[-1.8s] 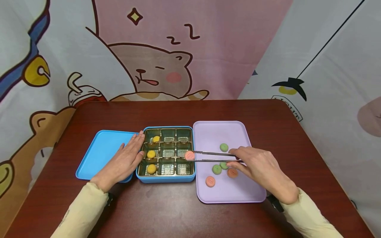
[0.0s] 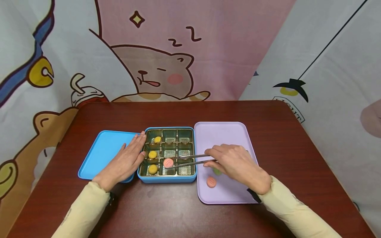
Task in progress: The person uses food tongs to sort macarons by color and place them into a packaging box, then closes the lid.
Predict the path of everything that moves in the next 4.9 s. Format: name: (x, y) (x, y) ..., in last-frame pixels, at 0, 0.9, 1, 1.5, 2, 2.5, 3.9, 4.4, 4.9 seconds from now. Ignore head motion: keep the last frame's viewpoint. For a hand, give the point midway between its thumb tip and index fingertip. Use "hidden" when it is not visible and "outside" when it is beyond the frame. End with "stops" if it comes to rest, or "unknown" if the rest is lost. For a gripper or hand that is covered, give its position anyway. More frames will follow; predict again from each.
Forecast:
metal food tongs: (193, 160) (193, 161) (197, 160) (213, 152) (230, 149) (240, 151) (244, 160) (239, 171) (236, 178)
right hand: (210, 162) (212, 162) (214, 161) (232, 156) (248, 156) (259, 158) (263, 167) (259, 176) (255, 181)

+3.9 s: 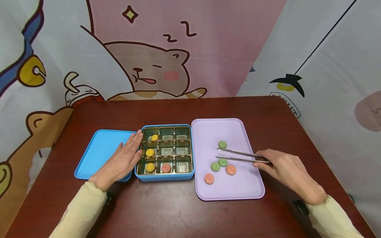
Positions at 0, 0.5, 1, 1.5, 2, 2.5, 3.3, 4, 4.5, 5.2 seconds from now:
metal food tongs: (242, 156) (236, 167) (233, 175) (232, 175) (232, 174) (233, 166) (219, 152) (207, 145) (199, 142) (193, 144)
pink macaron: (209, 178) (209, 178) (209, 178) (209, 178) (209, 177) (208, 167) (193, 153) (180, 146) (172, 143) (168, 146)
right hand: (261, 163) (256, 172) (253, 177) (251, 176) (251, 175) (252, 169) (237, 156) (225, 148) (216, 144) (208, 145)

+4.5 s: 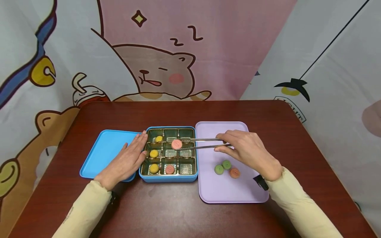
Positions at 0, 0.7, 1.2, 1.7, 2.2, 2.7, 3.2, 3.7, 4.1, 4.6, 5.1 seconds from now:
metal food tongs: (203, 143) (197, 145) (195, 146) (196, 145) (210, 148) (234, 159) (252, 166) (259, 170) (261, 173) stops
pink macaron: (177, 144) (172, 147) (170, 149) (169, 154) stops
right hand: (221, 147) (212, 147) (210, 147) (212, 147) (231, 153) (253, 165) (270, 171) (278, 175) (280, 178) stops

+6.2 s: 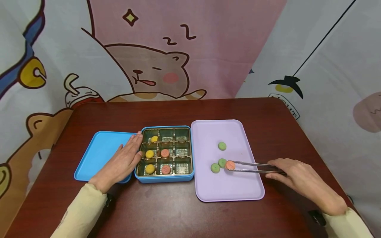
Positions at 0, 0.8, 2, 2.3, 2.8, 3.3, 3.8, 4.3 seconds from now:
metal food tongs: (254, 168) (242, 159) (212, 143) (206, 139) (198, 137) (194, 135) (191, 134) (189, 135)
pink macaron: (230, 165) (217, 156) (187, 142) (181, 137) (173, 135) (170, 133) (168, 133) (166, 140)
right hand: (273, 173) (260, 164) (229, 148) (223, 144) (214, 141) (209, 138) (205, 137) (204, 138)

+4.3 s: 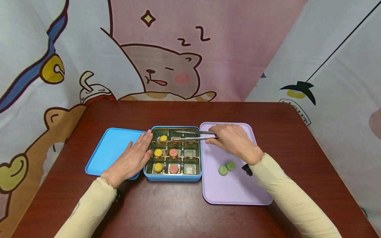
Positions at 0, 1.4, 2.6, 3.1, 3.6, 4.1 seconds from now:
metal food tongs: (198, 136) (240, 141) (256, 154) stops
right hand: (213, 139) (258, 147) (273, 161) stops

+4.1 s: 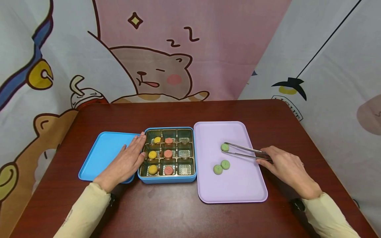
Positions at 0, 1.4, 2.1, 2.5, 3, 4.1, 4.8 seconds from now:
metal food tongs: (248, 153) (246, 152) (243, 153) (240, 153) (234, 155) (217, 162) (212, 164)
green macaron: (225, 147) (223, 147) (218, 147) (215, 149) (209, 151) (192, 160) (187, 165)
right hand: (264, 158) (263, 158) (261, 160) (257, 160) (253, 161) (235, 166) (230, 168)

